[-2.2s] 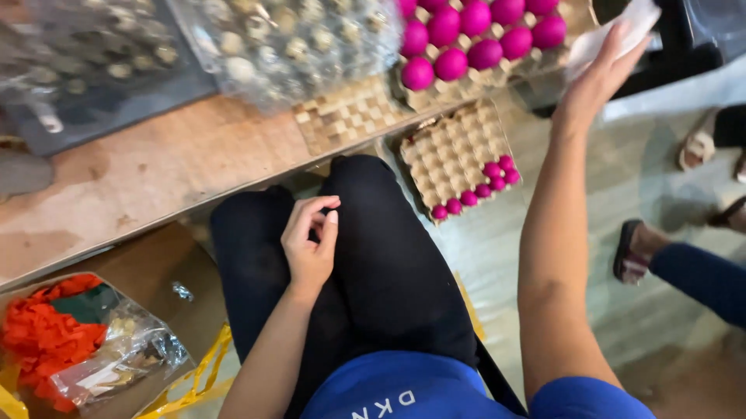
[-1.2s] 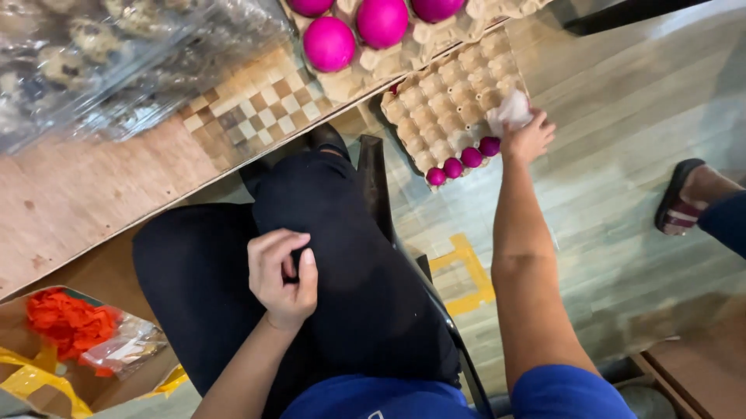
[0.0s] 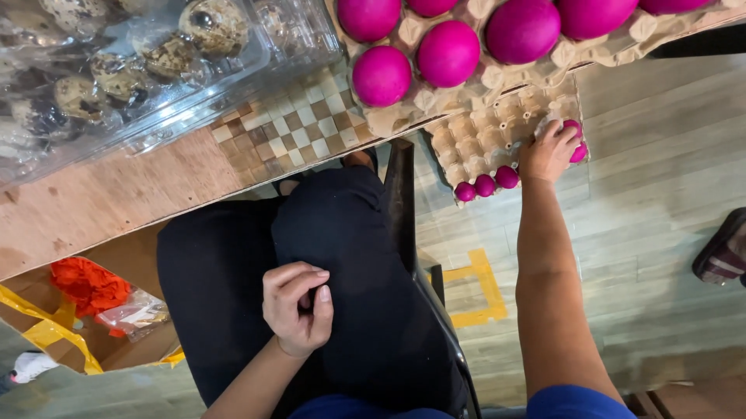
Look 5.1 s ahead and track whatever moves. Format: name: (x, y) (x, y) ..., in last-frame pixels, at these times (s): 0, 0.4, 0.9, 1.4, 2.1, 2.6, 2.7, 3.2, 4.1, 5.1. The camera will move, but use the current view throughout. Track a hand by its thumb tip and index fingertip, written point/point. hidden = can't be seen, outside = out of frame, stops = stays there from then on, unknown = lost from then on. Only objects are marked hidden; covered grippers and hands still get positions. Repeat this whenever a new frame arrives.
white tissue: (543, 128) (571, 123) (428, 248) (213, 259) (206, 328) (218, 270) (212, 269) (238, 210) (241, 207) (217, 269)
magenta egg: hidden (561, 138) (393, 334) outside outside outside outside outside outside outside
left hand: (323, 285)/(323, 276) (329, 285)/(332, 276) (243, 307)/(262, 251) (203, 265)/(219, 230) (229, 290)/(188, 261) (239, 270)/(178, 265) (236, 269)/(178, 261) (233, 280)/(176, 275) (241, 287)/(155, 283) (229, 269)/(177, 274)
right hand: (532, 142)/(556, 129) (554, 126)/(574, 122) (455, 223)/(450, 189) (209, 270)/(209, 241) (158, 321)/(154, 294) (181, 265)/(187, 241) (185, 273)/(181, 237) (218, 209)/(225, 195) (208, 198)/(230, 200) (173, 267)/(188, 248)

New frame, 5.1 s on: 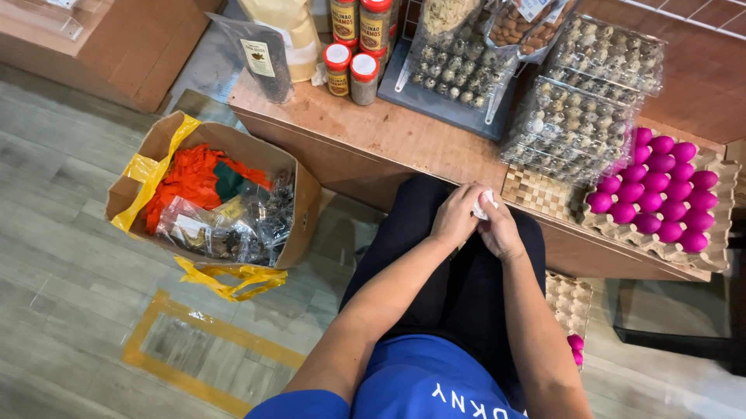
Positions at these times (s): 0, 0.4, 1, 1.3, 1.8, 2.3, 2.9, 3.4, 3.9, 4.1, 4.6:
white tissue: (484, 205) (491, 198) (493, 200) (482, 201) (493, 198) (483, 202) (487, 204) (487, 201) (494, 199) (496, 196) (487, 200)
left hand: (484, 210)/(487, 189) (489, 212)/(485, 170) (487, 219)/(493, 174) (481, 206)/(478, 175) (490, 213)/(485, 185) (479, 209)/(479, 186) (485, 205)/(475, 182) (482, 212)/(481, 190) (486, 221)/(488, 198) (486, 218)/(483, 196) (487, 215)/(489, 185)
right hand: (482, 186)/(477, 189) (497, 184)/(485, 191) (497, 184)/(486, 195) (481, 187)/(477, 187) (503, 186)/(484, 200) (476, 189)/(477, 178) (491, 182)/(481, 187) (489, 184)/(481, 187) (497, 184)/(486, 195) (501, 184)/(487, 196) (495, 188)/(479, 191)

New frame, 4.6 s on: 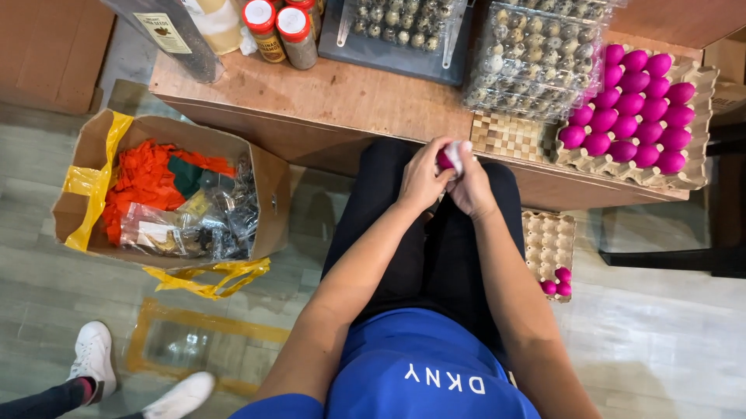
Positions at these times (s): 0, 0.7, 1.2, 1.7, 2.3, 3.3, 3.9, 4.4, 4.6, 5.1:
white tissue: (456, 155) (463, 151) (444, 158) (460, 164) (463, 155) (461, 157) (448, 160) (446, 167) (451, 163) (463, 163)
left hand: (456, 171)/(454, 139) (455, 176)/(457, 131) (440, 167)/(440, 136) (455, 174)/(454, 141) (458, 178)/(457, 129) (457, 176)/(455, 126) (447, 158)/(440, 129) (445, 159)/(439, 138) (450, 163)/(446, 139) (465, 167)/(450, 138)
right hand: (462, 141)/(446, 146) (459, 139)/(449, 150) (441, 151)/(441, 135) (465, 136)/(448, 149) (466, 139)/(451, 151) (462, 139)/(454, 147) (438, 146)/(436, 144) (441, 148)/(441, 137) (456, 143)/(440, 154) (468, 145)/(458, 145)

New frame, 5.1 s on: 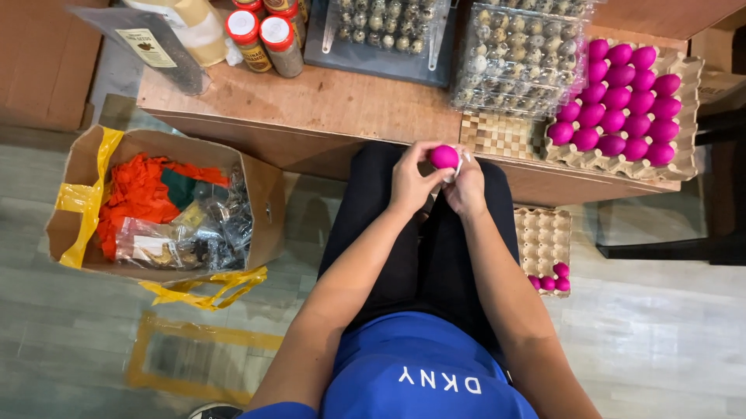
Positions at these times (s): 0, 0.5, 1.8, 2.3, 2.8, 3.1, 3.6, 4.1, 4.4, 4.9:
white tissue: (456, 165) (452, 168) (670, 65) (611, 171) (568, 246) (548, 282) (547, 268) stops
left hand: (457, 169)/(440, 142) (452, 167)/(444, 138) (449, 163)/(446, 145) (440, 169)/(439, 152) (457, 167)/(459, 154) (505, 205)/(510, 197) (509, 212)/(507, 206) (510, 219)/(507, 213) stops
right hand: (460, 147)/(450, 148) (456, 148)/(443, 148) (660, 73)/(686, 49) unknown

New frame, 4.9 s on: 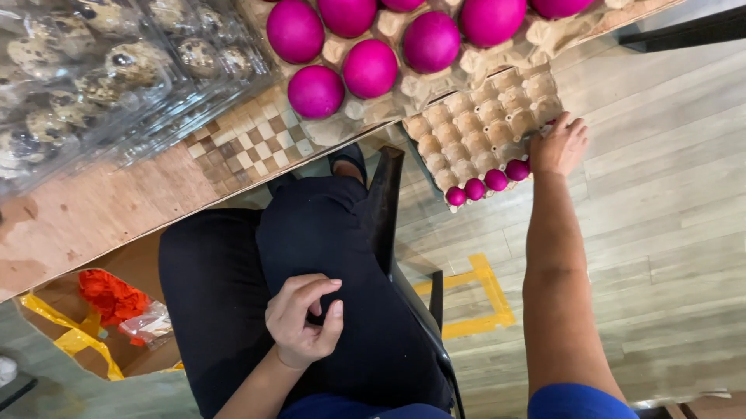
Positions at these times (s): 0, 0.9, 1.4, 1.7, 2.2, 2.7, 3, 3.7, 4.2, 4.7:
white tissue: (542, 130) (571, 140) (453, 223) (235, 335) (206, 300) (191, 316) (164, 398) (193, 349) (203, 291) (146, 341)
magenta egg: (557, 127) (563, 131) (426, 227) (185, 375) (202, 329) (201, 307) (144, 376) hidden hidden hidden
left hand: (339, 299)/(337, 284) (338, 308)/(341, 294) (288, 330)/(287, 312) (198, 294)/(243, 263) (212, 261)/(247, 267) (200, 267)/(222, 256) (171, 286)/(200, 252) (194, 262)/(231, 253) (216, 246)/(253, 248) (184, 253)/(224, 228)
right hand: (540, 137)/(562, 120) (573, 126)/(580, 124) (460, 203)/(459, 180) (225, 330)/(208, 306) (191, 302)/(195, 291) (179, 316)/(152, 288) (132, 400)/(97, 363) (149, 328)/(99, 307) (176, 276)/(177, 274) (147, 341)/(144, 343)

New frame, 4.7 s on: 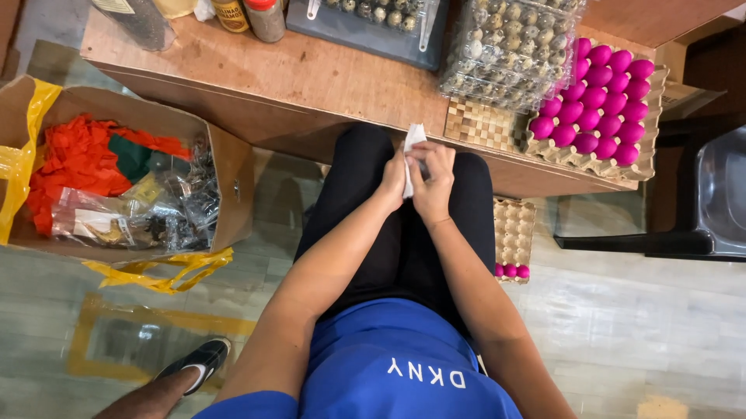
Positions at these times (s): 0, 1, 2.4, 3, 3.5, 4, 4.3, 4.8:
white tissue: (413, 154) (433, 158) (429, 160) (431, 157) (439, 168) (440, 162) (436, 159) (432, 157)
left hand: (409, 142)/(422, 152) (432, 174)/(437, 145) (429, 173)/(433, 144) (423, 173)/(432, 130) (436, 171)/(434, 129) (437, 171)/(437, 143) (429, 173)/(436, 147) (427, 175)/(434, 143)
right hand: (408, 155)/(409, 154) (437, 140)/(425, 148) (427, 143)/(421, 141) (432, 141)/(422, 151) (449, 134)/(428, 146) (444, 137)/(429, 145) (447, 140)/(431, 150) (439, 138)/(422, 134)

